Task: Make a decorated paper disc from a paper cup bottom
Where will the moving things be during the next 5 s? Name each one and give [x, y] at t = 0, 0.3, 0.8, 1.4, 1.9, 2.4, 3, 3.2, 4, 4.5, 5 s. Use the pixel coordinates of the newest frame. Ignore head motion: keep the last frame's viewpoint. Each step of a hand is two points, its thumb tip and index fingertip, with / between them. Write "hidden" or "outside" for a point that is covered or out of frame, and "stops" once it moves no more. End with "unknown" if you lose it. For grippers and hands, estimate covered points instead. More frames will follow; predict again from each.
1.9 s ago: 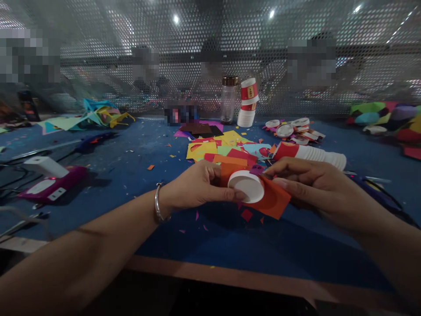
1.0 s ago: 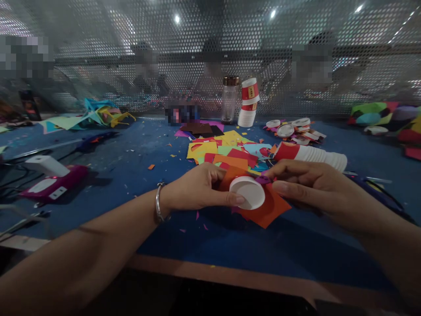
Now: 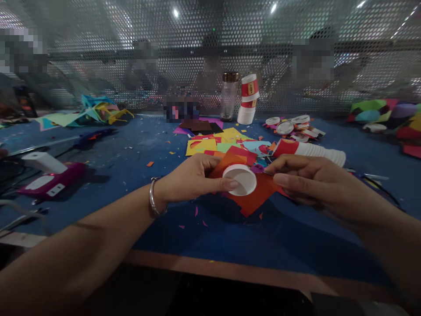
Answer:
white paper cup bottom: [239, 180] [242, 185] [245, 188] [235, 188] [235, 175] [235, 173] [247, 186] [248, 185] [244, 177] stops
orange paper sheet: [246, 185] [248, 190] [251, 191] [235, 194] [235, 183] [236, 182] [248, 191] [248, 190] [242, 182] [242, 181] [238, 180]
left hand: [244, 189]/[237, 185] [247, 194]/[239, 188] [251, 197]/[238, 194] [243, 188]/[240, 178] [242, 173]/[223, 173] [242, 173]/[225, 171] [256, 187]/[240, 181] [258, 186]/[240, 181] [247, 182]/[237, 164] [248, 181]/[240, 164] [245, 175]/[237, 162]
right hand: [269, 176]/[264, 180] [266, 178]/[262, 183] [264, 178]/[262, 184] [270, 173]/[265, 179] [270, 172]/[265, 179] [272, 170]/[268, 179] [267, 172]/[265, 181] [268, 172]/[266, 180] [272, 167]/[275, 177] stops

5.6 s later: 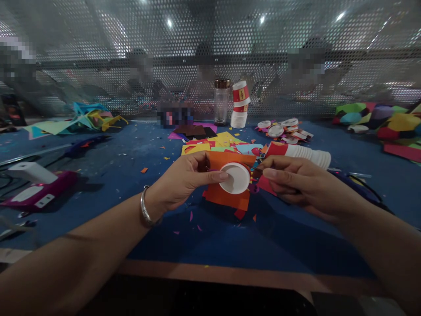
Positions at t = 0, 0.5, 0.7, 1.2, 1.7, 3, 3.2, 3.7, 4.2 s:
left hand: [235, 177]/[229, 163] [241, 185]/[234, 173] [245, 192]/[233, 177] [242, 169]/[241, 177] [244, 171]/[241, 180] [245, 177]/[241, 189] [244, 177]/[239, 188] [241, 189]/[231, 179] [240, 186]/[223, 181]

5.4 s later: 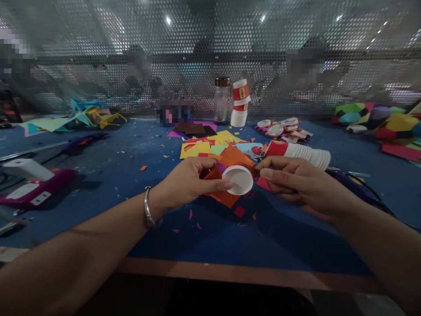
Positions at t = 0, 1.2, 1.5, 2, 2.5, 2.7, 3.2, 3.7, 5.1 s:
orange paper sheet: [229, 175] [228, 170] [228, 168] [228, 168] [227, 167] [227, 167] [226, 164] stops
left hand: [239, 187]/[215, 186] [235, 185]/[224, 174] [236, 179]/[222, 170] [237, 182]/[222, 156] [236, 179]/[219, 148] [234, 179]/[219, 152] [234, 180]/[217, 163] [233, 181]/[220, 161] [233, 177]/[216, 139]

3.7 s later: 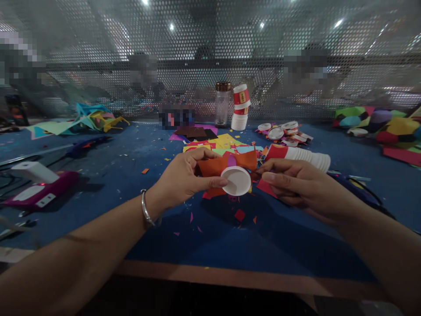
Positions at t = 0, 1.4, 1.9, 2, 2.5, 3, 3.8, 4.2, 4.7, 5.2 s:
left hand: [234, 185]/[220, 165] [233, 181]/[216, 143] [234, 184]/[220, 143] [235, 184]/[221, 143] [236, 192]/[225, 162] [235, 191]/[226, 172] [235, 188]/[235, 176] [233, 185]/[227, 166] [234, 188]/[229, 171] [238, 190]/[225, 178]

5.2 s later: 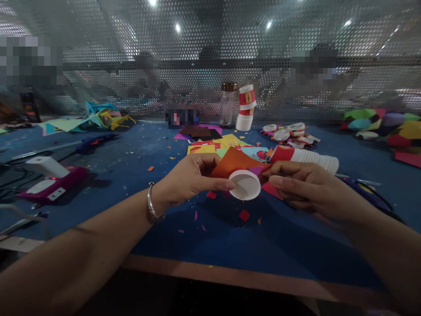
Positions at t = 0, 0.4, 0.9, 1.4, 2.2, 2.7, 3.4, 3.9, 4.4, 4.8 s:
orange paper sheet: [235, 162] [238, 165] [239, 163] [238, 163] [242, 158] [246, 160] [249, 161] [249, 163] [248, 164] [251, 161]
right hand: [265, 177]/[261, 185] [264, 179]/[268, 189] [263, 180]/[269, 189] [263, 181]/[268, 189] [269, 175]/[268, 182] [268, 177]/[263, 182] [267, 178]/[266, 183] [264, 179]/[266, 186] [261, 180]/[256, 185] [265, 179]/[264, 184]

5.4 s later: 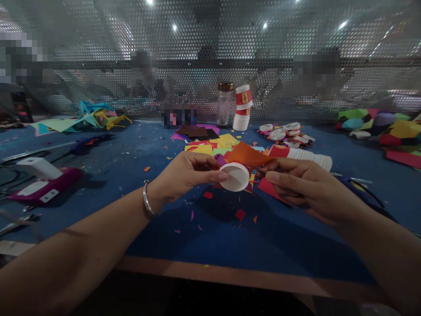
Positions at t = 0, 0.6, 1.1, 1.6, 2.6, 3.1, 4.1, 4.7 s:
white paper cup bottom: [234, 176] [233, 176] [236, 181] [235, 185] [235, 190] [234, 188] [233, 189] [233, 194]
orange paper sheet: [247, 155] [247, 155] [248, 160] [249, 162] [247, 168] [248, 167] [248, 167] [248, 172]
small scissors: [259, 173] [259, 173] [257, 176] [256, 179] [255, 182] [256, 180] [254, 180] [253, 184]
left hand: [233, 180]/[224, 177] [231, 179]/[224, 175] [233, 185]/[227, 183] [232, 187]/[227, 185] [232, 190]/[228, 187] [232, 187]/[221, 170] [230, 186]/[220, 166] [232, 191]/[224, 166]
right hand: [262, 172]/[267, 181] [263, 174]/[260, 179] [259, 175]/[257, 183] [257, 178]/[256, 185] [255, 182]/[250, 189] [257, 182]/[259, 191] [257, 180]/[259, 191] [252, 193]/[258, 195]

